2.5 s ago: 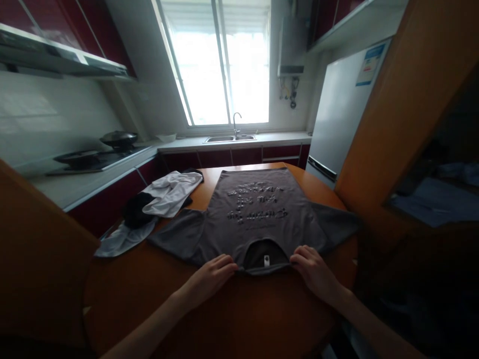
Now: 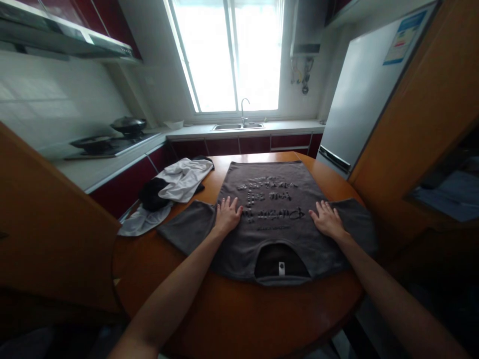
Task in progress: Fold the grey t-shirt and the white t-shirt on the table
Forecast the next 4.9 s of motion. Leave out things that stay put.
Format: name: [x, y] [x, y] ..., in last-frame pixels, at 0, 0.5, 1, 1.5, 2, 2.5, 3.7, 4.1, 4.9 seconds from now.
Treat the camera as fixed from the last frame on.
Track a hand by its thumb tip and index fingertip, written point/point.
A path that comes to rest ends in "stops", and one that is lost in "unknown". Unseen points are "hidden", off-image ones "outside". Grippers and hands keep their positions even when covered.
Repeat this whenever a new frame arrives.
grey t-shirt with black lettering: [272, 210] [274, 211] [272, 211] [271, 212] [273, 211] [273, 215] [271, 213] [270, 219] [270, 223]
left hand: [242, 207]/[237, 199] [246, 212]/[245, 203] [232, 208]/[230, 200] [271, 238]/[275, 224] [273, 251]/[279, 235] [265, 252]/[272, 234] [239, 185]/[239, 183] [214, 172]/[221, 172] [228, 158]/[229, 158]
right hand: [311, 212]/[317, 204] [313, 211]/[316, 205] [313, 212]/[317, 205] [313, 212]/[317, 205] [290, 254]/[281, 234] [293, 273]/[283, 247] [291, 193]/[285, 192] [317, 166]/[305, 168] [303, 154]/[298, 155]

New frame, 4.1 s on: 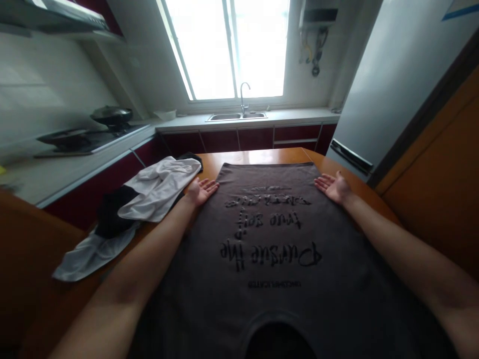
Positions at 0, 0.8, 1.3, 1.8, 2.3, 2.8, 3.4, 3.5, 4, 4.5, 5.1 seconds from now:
grey t-shirt with black lettering: [271, 242] [271, 245] [277, 246] [280, 252] [281, 250] [282, 250] [285, 243] [286, 243] [284, 245] [282, 260] [282, 262]
left hand: [200, 177]/[209, 176] [219, 157]/[222, 157] [241, 249]/[236, 224] [233, 261]/[228, 239] [231, 262]/[228, 240] [174, 254]/[181, 235] [136, 261]/[127, 250] [137, 261]/[127, 253] [131, 264]/[130, 256] [169, 253]/[168, 242] [215, 271]/[215, 252]
right hand: [336, 170]/[319, 173] [317, 152]/[309, 154] [276, 232]/[260, 219] [245, 270]/[242, 251] [228, 242]/[227, 236] [228, 246]/[227, 240] [227, 246]/[228, 241] [228, 245]/[228, 240] [226, 243]/[223, 236] [218, 255]/[207, 257] [215, 250]/[208, 240]

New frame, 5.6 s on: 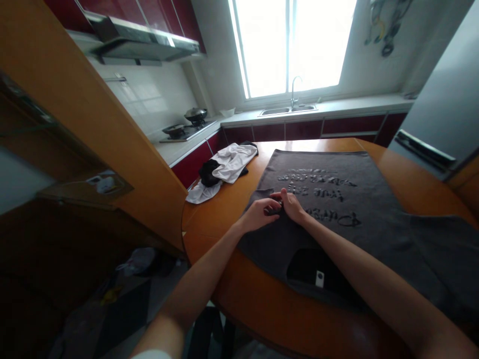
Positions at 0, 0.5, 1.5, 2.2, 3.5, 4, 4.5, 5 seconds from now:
left hand: [279, 217]/[280, 209] [249, 189]/[252, 188] [268, 208]/[269, 195] [255, 210]/[249, 212] [245, 209]/[248, 199] [255, 192]/[254, 193] [260, 193]/[264, 188] [264, 199]/[267, 190]
right hand: [282, 188]/[270, 197] [276, 202]/[270, 190] [280, 205]/[274, 195] [280, 206]/[275, 197] [280, 209]/[275, 200] [279, 205]/[278, 199] [280, 202]/[275, 193] [282, 206]/[279, 197]

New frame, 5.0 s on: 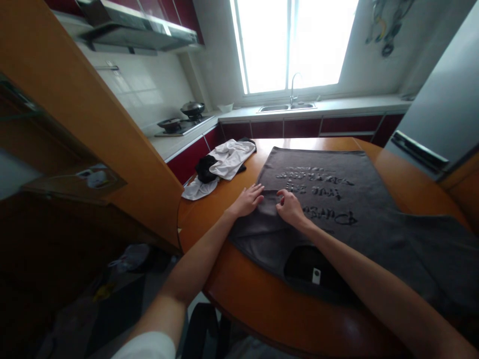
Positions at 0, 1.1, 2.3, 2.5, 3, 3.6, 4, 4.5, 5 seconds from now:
left hand: [261, 196]/[265, 188] [252, 188]/[253, 188] [262, 198]/[264, 188] [263, 200]/[266, 189] unknown
right hand: [280, 204]/[277, 194] [269, 204]/[270, 195] [270, 205]/[268, 195] [271, 203]/[268, 195] [251, 245]/[242, 235] [271, 201]/[269, 189] unknown

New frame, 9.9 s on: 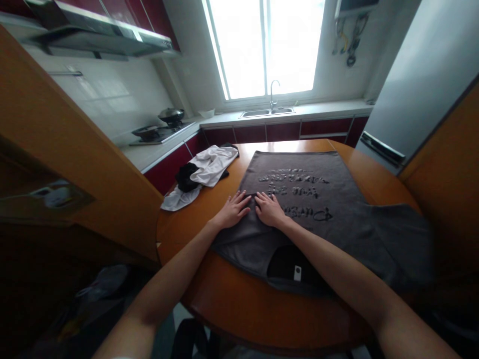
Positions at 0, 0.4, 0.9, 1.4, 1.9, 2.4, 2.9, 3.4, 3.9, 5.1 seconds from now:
left hand: [250, 209]/[252, 197] [242, 232]/[246, 216] [211, 239]/[211, 231] [213, 256]/[219, 251] [213, 258]/[220, 250] [206, 257]/[213, 246] [213, 256]/[219, 246] [247, 204]/[248, 194] [261, 207]/[256, 195] [260, 206]/[257, 193]
right hand: [255, 207]/[253, 197] [256, 207]/[253, 199] [255, 206]/[252, 196] [266, 232]/[263, 230] [270, 227]/[270, 230] [273, 231]/[269, 233] [277, 226]/[269, 231] [278, 225]/[268, 230] [277, 223]/[269, 227] [447, 247]/[441, 242]

